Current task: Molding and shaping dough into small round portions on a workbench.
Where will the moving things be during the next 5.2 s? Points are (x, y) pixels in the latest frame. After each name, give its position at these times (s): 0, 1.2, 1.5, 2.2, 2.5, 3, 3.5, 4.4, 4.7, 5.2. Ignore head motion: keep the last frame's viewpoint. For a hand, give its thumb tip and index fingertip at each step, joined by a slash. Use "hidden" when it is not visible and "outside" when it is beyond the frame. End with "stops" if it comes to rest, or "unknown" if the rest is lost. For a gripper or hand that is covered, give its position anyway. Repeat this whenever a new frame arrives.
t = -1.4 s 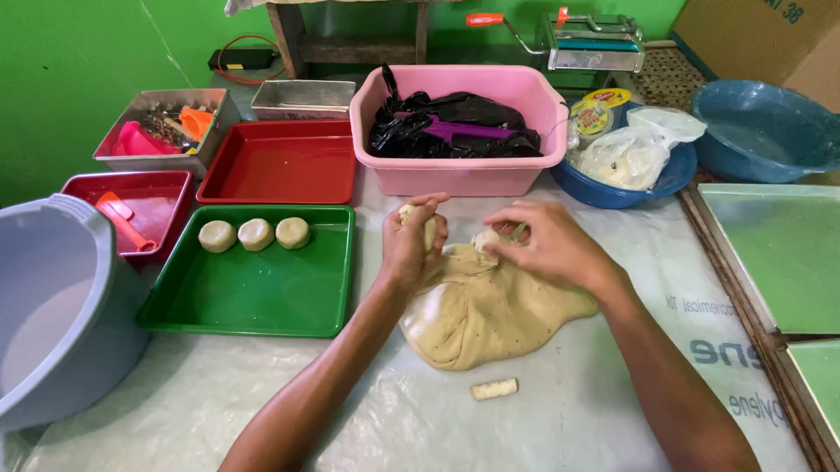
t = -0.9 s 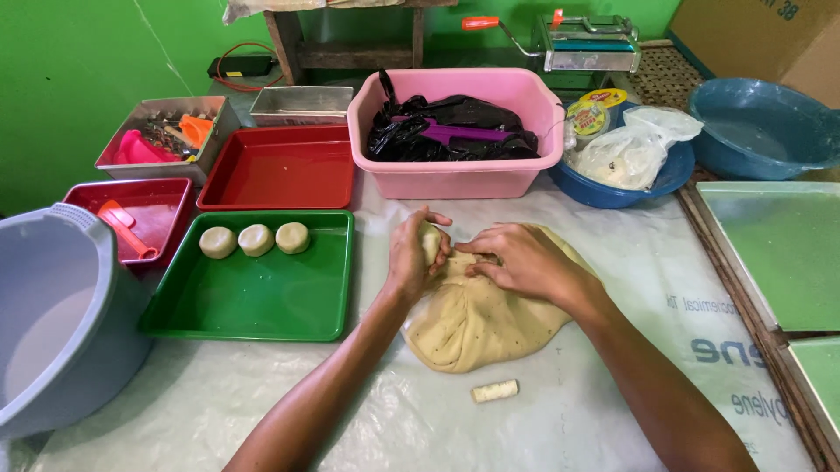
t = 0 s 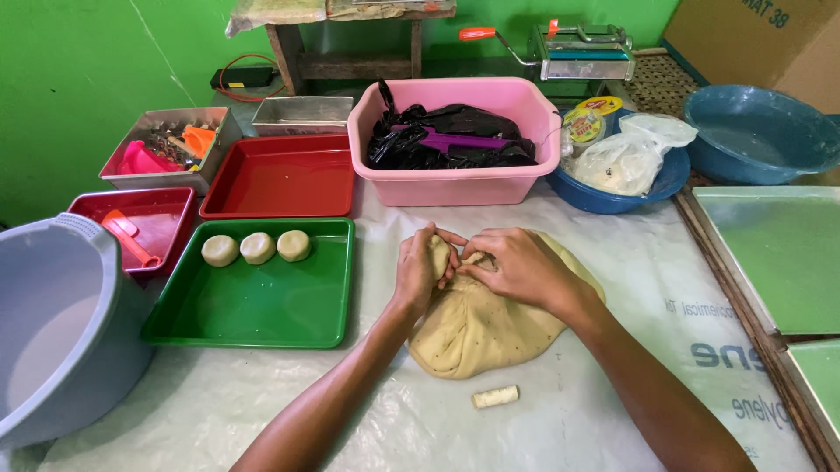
small dough portion: (437, 256) (437, 254) (438, 245) (450, 244) (455, 245) (447, 246) (447, 256) (513, 256) (462, 260) (450, 252)
crumbly white filling piece: (479, 261) (478, 234) (490, 257) stops
left hand: (429, 225)/(461, 239) (431, 216)/(457, 224) (456, 225)/(453, 214) (485, 245)/(468, 214) (483, 247)/(477, 211) (476, 240)/(482, 232) (450, 231)/(469, 257) (430, 211)/(467, 220) (429, 211)/(462, 198) (492, 270)/(495, 240)
right hand: (465, 269)/(466, 262) (482, 251)/(457, 218) (457, 266)/(450, 196) (486, 224)/(491, 181) (479, 235)/(479, 202) (487, 221)/(488, 200) (470, 239)/(467, 219) (483, 230)/(504, 270) (462, 274)/(444, 251) (456, 268)/(463, 204)

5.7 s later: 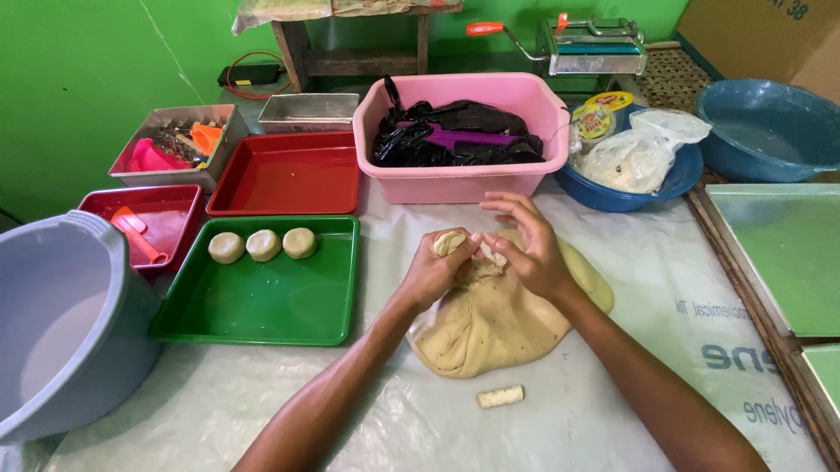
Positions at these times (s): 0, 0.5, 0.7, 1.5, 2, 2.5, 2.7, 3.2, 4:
small dough portion: (449, 244) (459, 249) (464, 253) (459, 243) (458, 251) stops
left hand: (478, 238)/(479, 254) (480, 235)/(477, 266) (490, 247)/(485, 268) (485, 244)/(483, 255) (479, 256)/(465, 255) (470, 258)/(457, 238) (461, 262)/(452, 248) (473, 260)/(457, 253) (478, 246)/(458, 258)
right hand: (484, 238)/(480, 206) (498, 226)/(479, 215) (497, 224)/(476, 222) (502, 225)/(484, 219) (466, 257)/(465, 235) (454, 265)/(461, 246) (455, 264)/(459, 248) (465, 252)/(463, 246) (497, 224)/(493, 218)

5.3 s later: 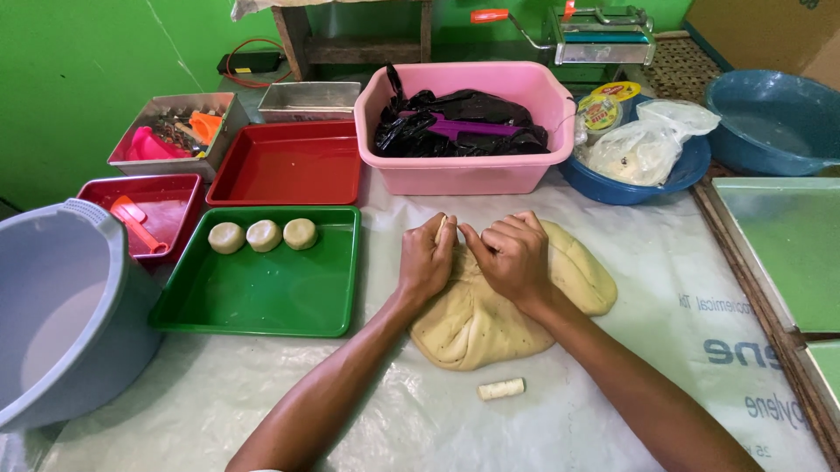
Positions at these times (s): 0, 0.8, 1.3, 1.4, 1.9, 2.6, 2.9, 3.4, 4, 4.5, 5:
small dough portion: (442, 231) (437, 230) (437, 230) (438, 231) (446, 237) (464, 256) (469, 258) (502, 254) (546, 233) (455, 251) (461, 260)
left hand: (452, 220)/(454, 247) (447, 220)/(451, 246) (448, 221)/(452, 245) (449, 221)/(452, 247) (459, 226)/(452, 254) (464, 240)/(484, 250) (470, 247)/(485, 235) (448, 200)/(508, 226) (463, 208)/(487, 228) (451, 204)/(482, 195) (477, 208)/(471, 261)
right hand: (460, 225)/(493, 257) (458, 235)/(471, 245) (456, 224)/(486, 256) (462, 222)/(484, 257) (476, 217)/(498, 254) (496, 223)/(487, 243) (515, 220)/(501, 222) (489, 243)/(480, 222) (525, 192)/(520, 251) (454, 251)/(448, 203) (506, 214)/(480, 189)

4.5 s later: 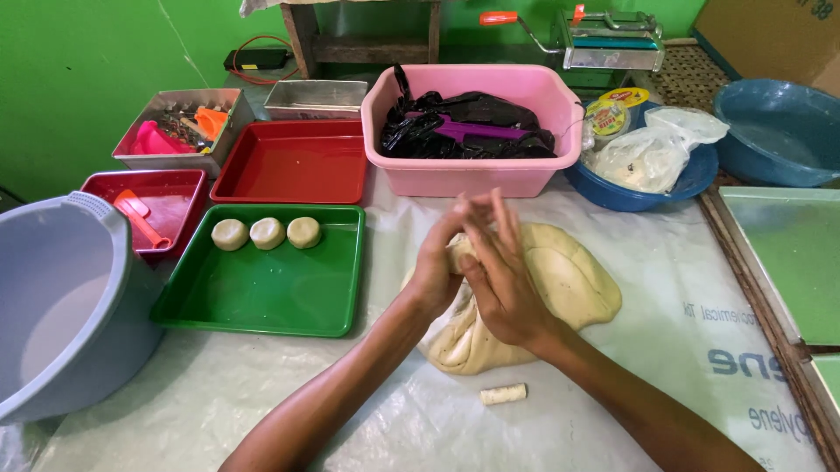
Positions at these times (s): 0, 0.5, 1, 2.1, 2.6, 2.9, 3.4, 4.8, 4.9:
small dough portion: (461, 254) (467, 263) (471, 266) (462, 276) (509, 270) (462, 266) (456, 272) (470, 279) (489, 275)
left hand: (458, 207)/(489, 198) (484, 212)/(477, 265) (452, 209)/(494, 220) (441, 223)/(458, 158) (513, 301)/(505, 190) (437, 224)/(443, 162) (433, 216)/(438, 142) (484, 256)/(442, 178) (495, 273)/(471, 195)
right hand: (461, 255)/(455, 206) (514, 219)/(488, 192) (459, 267)/(461, 230) (461, 296)/(465, 215) (521, 223)/(506, 188) (462, 281)/(461, 205) (470, 279)/(458, 227) (473, 259)/(463, 206) (535, 236)/(496, 185)

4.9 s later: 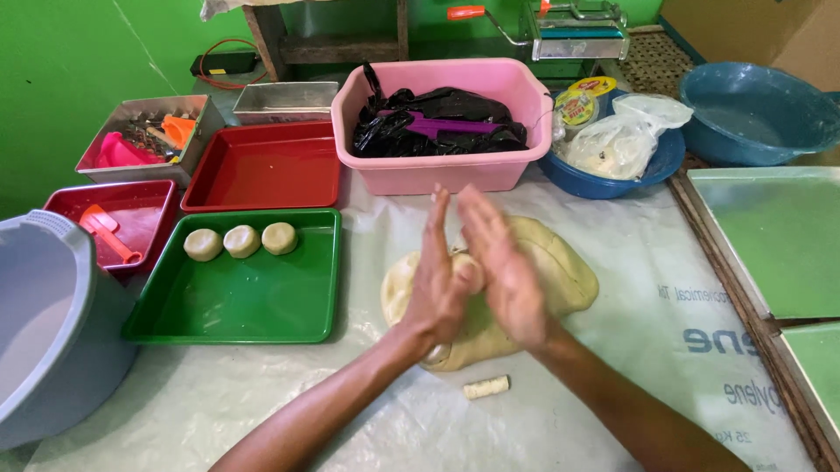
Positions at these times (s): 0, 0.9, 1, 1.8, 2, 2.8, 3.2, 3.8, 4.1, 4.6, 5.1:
small dough portion: (466, 273) (500, 284) (474, 274) (447, 278) (489, 273) (502, 272) (454, 271) (500, 251) (470, 235) (455, 229) (469, 243)
left hand: (471, 271)/(447, 193) (554, 338)/(503, 215) (498, 237)/(461, 182) (444, 231)/(429, 168) (510, 277)/(475, 210) (527, 293)/(497, 235) (445, 229)/(430, 170) (510, 260)/(493, 221) (474, 232)/(444, 201) (456, 230)/(444, 205) (480, 246)/(451, 199)
right hand: (508, 232)/(470, 183) (511, 212)/(471, 195) (481, 237)/(443, 230) (470, 268)/(435, 234) (528, 231)/(482, 172) (526, 228)/(481, 174) (459, 272)/(449, 219) (524, 218)/(501, 169) (452, 264)/(463, 206) (461, 269)/(468, 206) (457, 265)/(461, 217)

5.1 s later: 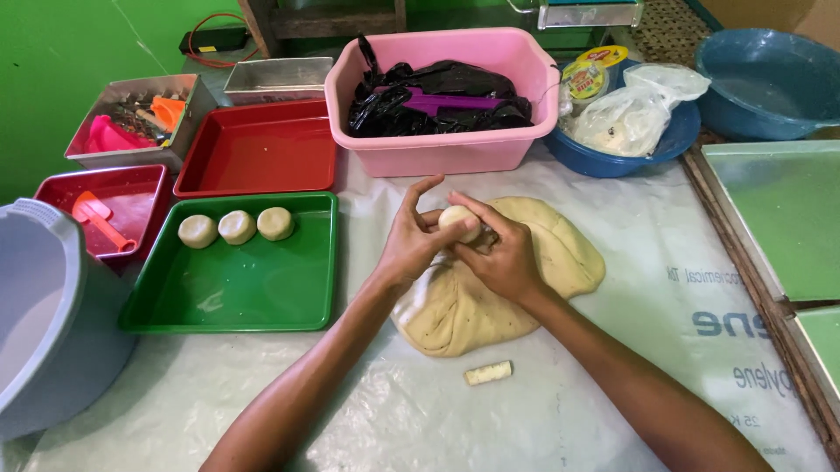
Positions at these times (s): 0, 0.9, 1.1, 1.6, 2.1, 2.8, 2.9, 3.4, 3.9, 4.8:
small dough portion: (459, 223) (478, 234) (476, 234) (473, 240) (466, 234) (475, 245) (476, 245) (474, 238) (480, 244) (458, 227)
left hand: (471, 226)/(441, 178) (482, 245)/(461, 190) (484, 245)/(471, 196) (489, 250)/(469, 189) (472, 229)/(458, 193) (477, 235)/(463, 197) (479, 238)/(464, 198) (484, 244)/(461, 191) (495, 260)/(471, 193) (458, 214)/(439, 183)
right hand: (448, 246)/(450, 197) (455, 243)/(453, 215) (459, 240)/(458, 213) (452, 237)/(452, 222) (446, 245)/(451, 215) (453, 248)/(453, 233) (452, 250)/(453, 233) (453, 249)/(455, 212) (451, 241)/(458, 232) (449, 251)/(454, 206)

